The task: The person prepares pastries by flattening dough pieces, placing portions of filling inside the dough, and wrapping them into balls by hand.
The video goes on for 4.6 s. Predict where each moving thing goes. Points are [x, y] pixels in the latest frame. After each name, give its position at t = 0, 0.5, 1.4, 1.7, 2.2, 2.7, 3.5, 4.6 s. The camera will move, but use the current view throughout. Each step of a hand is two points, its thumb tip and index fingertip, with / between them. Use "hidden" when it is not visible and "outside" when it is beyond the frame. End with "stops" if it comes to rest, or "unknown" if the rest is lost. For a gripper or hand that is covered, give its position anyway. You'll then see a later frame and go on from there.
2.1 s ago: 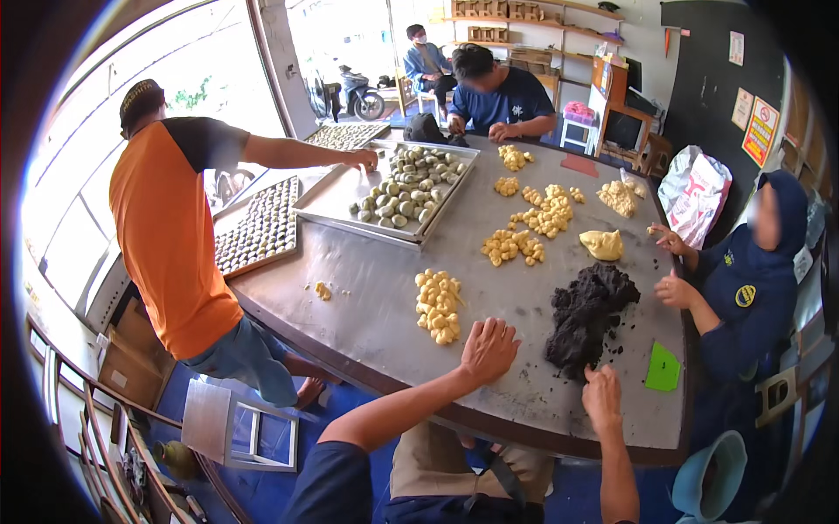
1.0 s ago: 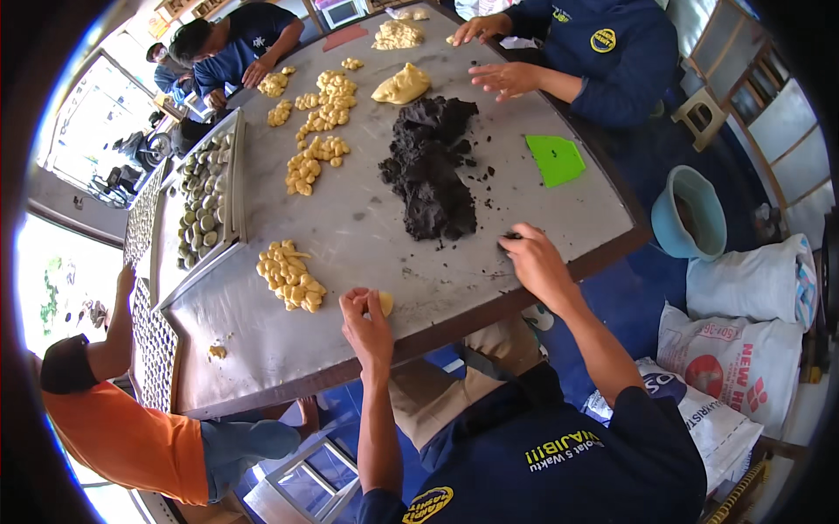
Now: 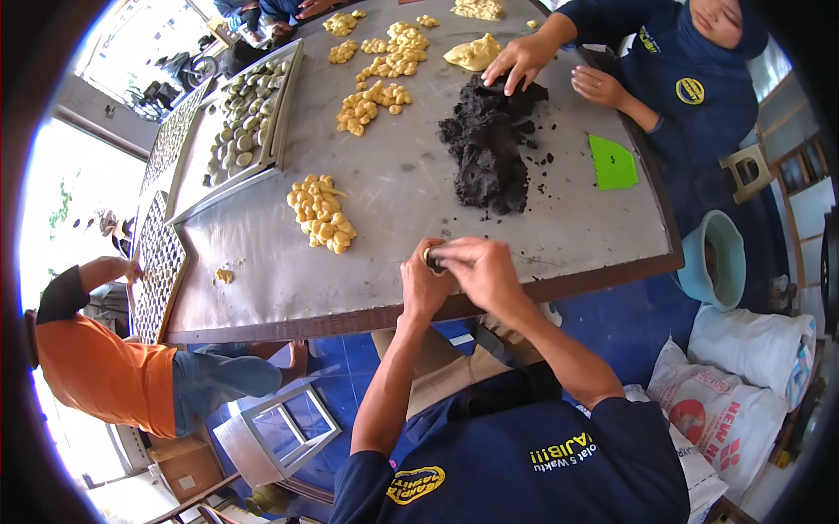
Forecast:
yellow dough piece: [431, 259] [448, 265] [414, 248] [411, 252] [406, 259] [407, 278] hidden hidden
dark filling portion: [434, 258] [451, 261] hidden hidden hidden hidden hidden hidden
left hand: [456, 253]/[443, 246] [469, 263]/[459, 247] [406, 233]/[421, 233] [424, 249]/[425, 244] [389, 216]/[391, 224] [407, 281]/[407, 268] [298, 220]/[303, 217] [332, 250]/[329, 229]
right hand: [449, 254]/[438, 239] [455, 252]/[456, 222] [529, 235]/[531, 207] [526, 227]/[523, 205] [528, 228]/[527, 205] [530, 230]/[529, 208] [523, 214]/[521, 186] [539, 211]/[533, 191]

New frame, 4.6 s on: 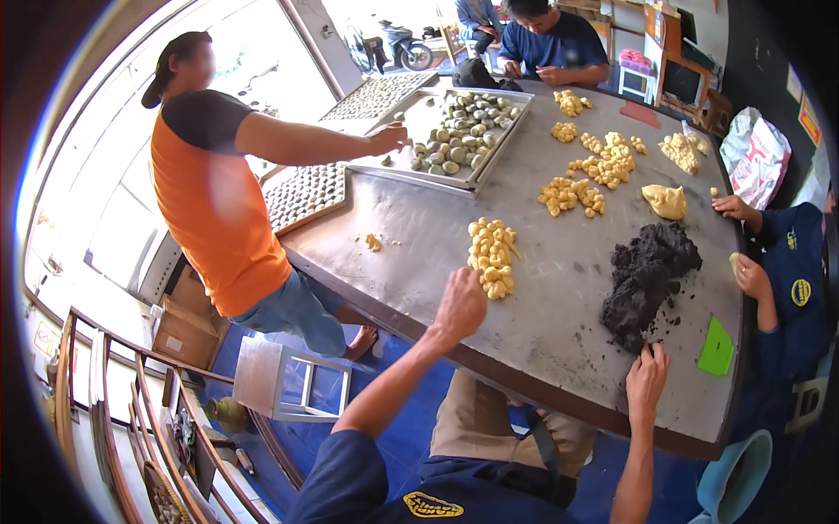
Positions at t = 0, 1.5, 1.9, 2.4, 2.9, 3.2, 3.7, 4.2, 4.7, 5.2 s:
yellow dough piece: hidden [535, 340] [565, 341] [556, 347] [561, 358] [555, 346] [559, 328] [536, 332] [530, 334] hidden
dark filling portion: hidden [659, 336] [660, 352] [558, 348] [563, 356] [554, 346] hidden hidden hidden hidden
left hand: [482, 289]/[490, 272] [535, 336]/[530, 328] [564, 325]/[567, 329] [566, 354]/[565, 341] [572, 362]/[573, 348] [578, 347]/[567, 342] [562, 331]/[564, 333] [538, 320]/[538, 316] [546, 299]/[546, 289] [461, 251]/[456, 226]
right hand: [645, 358]/[651, 339] [667, 352]/[661, 335] [647, 368]/[655, 340] [568, 356]/[572, 337] [571, 353]/[583, 323] [629, 350]/[638, 335] [620, 358]/[624, 342] [620, 360]/[632, 339] [615, 359]/[629, 337] [628, 350]/[644, 327]

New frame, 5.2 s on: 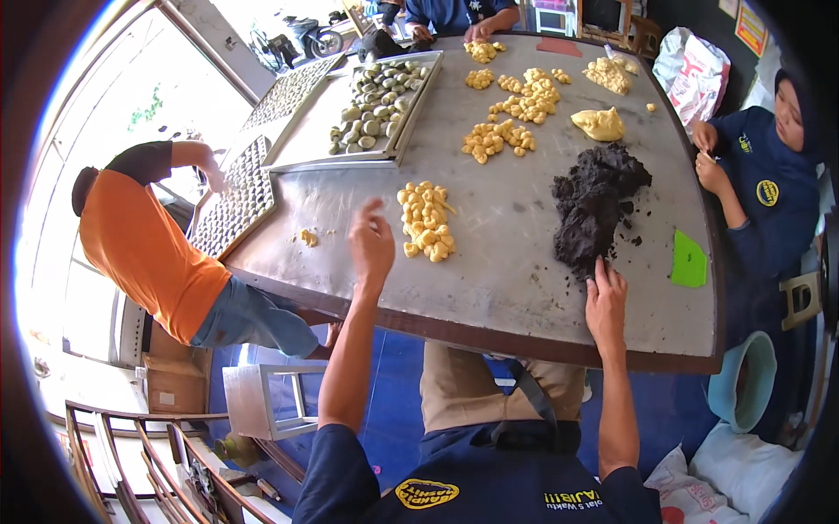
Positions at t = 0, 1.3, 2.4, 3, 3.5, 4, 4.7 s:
yellow dough piece: hidden [485, 284] [491, 284] [529, 280] [513, 293] [514, 294] [484, 276]
dark filling portion: hidden [605, 266] [566, 281] [542, 282] [514, 294] [514, 295] hidden
left hand: [391, 224]/[379, 200] [490, 278]/[486, 267] [485, 279]/[483, 268] [524, 277]/[524, 278] [526, 295]/[521, 280] [535, 290]/[526, 285] [485, 259]/[499, 257]
right hand: [590, 280]/[600, 253] [608, 281]/[607, 263] [567, 297]/[557, 271] [542, 295]/[541, 269] [524, 293]/[521, 278] [565, 271]/[579, 237] [591, 279]/[597, 259]

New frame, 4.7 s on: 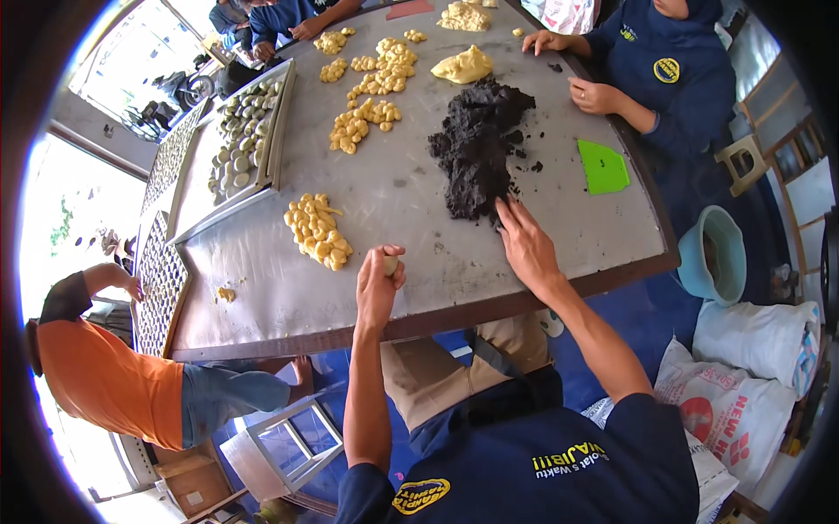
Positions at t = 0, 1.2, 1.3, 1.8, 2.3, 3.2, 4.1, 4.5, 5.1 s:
yellow dough piece: [389, 265] [405, 272] hidden hidden hidden hidden hidden hidden hidden
yellow dough piece: hidden hidden hidden hidden [403, 270] [406, 267] [419, 269] [425, 260] [432, 261]
dark filling portion: hidden hidden hidden hidden [520, 213] [526, 245] [420, 263] [432, 257] [436, 257]
left hand: [383, 247]/[397, 239] [392, 237]/[388, 228] [400, 266]/[397, 252] [323, 253]/[315, 244] [403, 243]/[390, 241] [402, 269]/[391, 259] [436, 260]/[431, 249] [437, 259]/[428, 252] [451, 263]/[441, 251]
right hand: [504, 223]/[503, 201] [511, 230]/[506, 199] [512, 228]/[510, 200] [507, 221]/[505, 192] [517, 217]/[514, 201] [532, 253]/[513, 230] [440, 271]/[422, 251] [432, 266]/[421, 249] [443, 253]/[442, 225]

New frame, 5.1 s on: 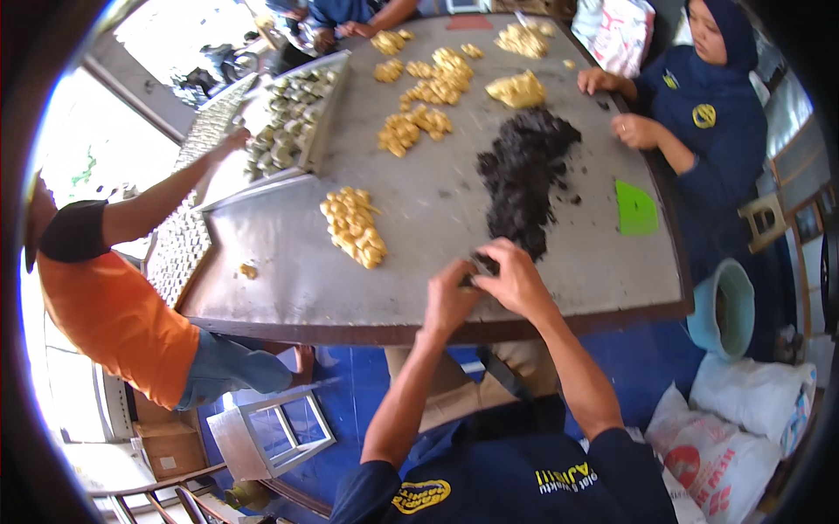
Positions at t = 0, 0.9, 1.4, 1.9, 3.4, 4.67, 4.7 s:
left hand: [482, 285]/[475, 271] [497, 280]/[479, 269] [477, 265]/[475, 273] [464, 265]/[465, 261] [382, 270]/[378, 249] [354, 240]/[350, 238] [355, 244]/[353, 240]
right hand: [478, 273]/[480, 247] [532, 255]/[527, 233] [519, 253]/[523, 198] [541, 241]/[542, 221] [551, 267]/[547, 234] [555, 252]/[551, 228] [558, 251]/[555, 226]

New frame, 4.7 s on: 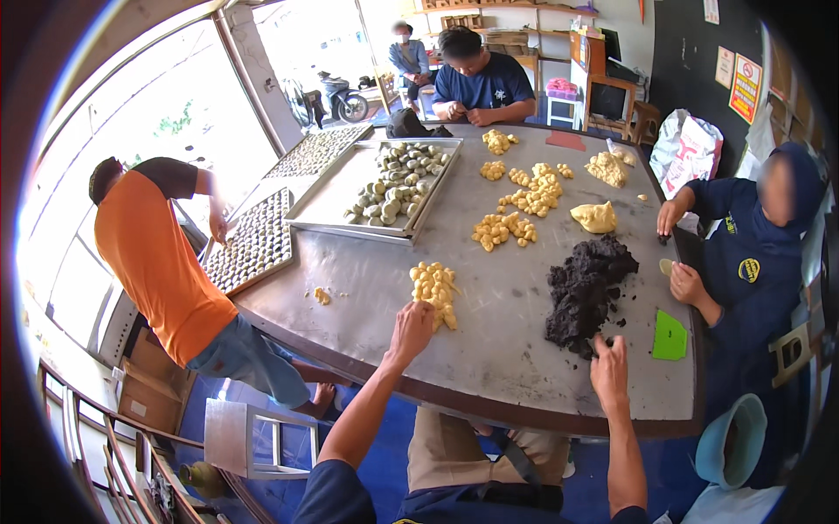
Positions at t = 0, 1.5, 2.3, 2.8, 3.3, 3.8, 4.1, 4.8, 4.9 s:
yellow dough piece: hidden [487, 359] [513, 362] [506, 378] [502, 371] [498, 363] [495, 359] [492, 370] hidden
dark filling portion: [604, 343] [552, 365] [526, 363] [508, 376] hidden hidden hidden hidden hidden
left hand: [429, 308]/[427, 304] [481, 356]/[479, 346] [517, 369]/[515, 365] [519, 381]/[515, 364] [514, 351]/[513, 368] [506, 365]/[505, 364] [498, 352]/[496, 347] [484, 367]/[490, 351] [453, 334]/[453, 315]
right hand: [596, 359]/[599, 337] [555, 373]/[552, 369] [528, 374]/[526, 355] [522, 369]/[525, 352] [562, 335]/[577, 308] [588, 364]/[586, 344] [590, 365]/[590, 344] [596, 366]/[594, 343] [594, 360]/[595, 331]

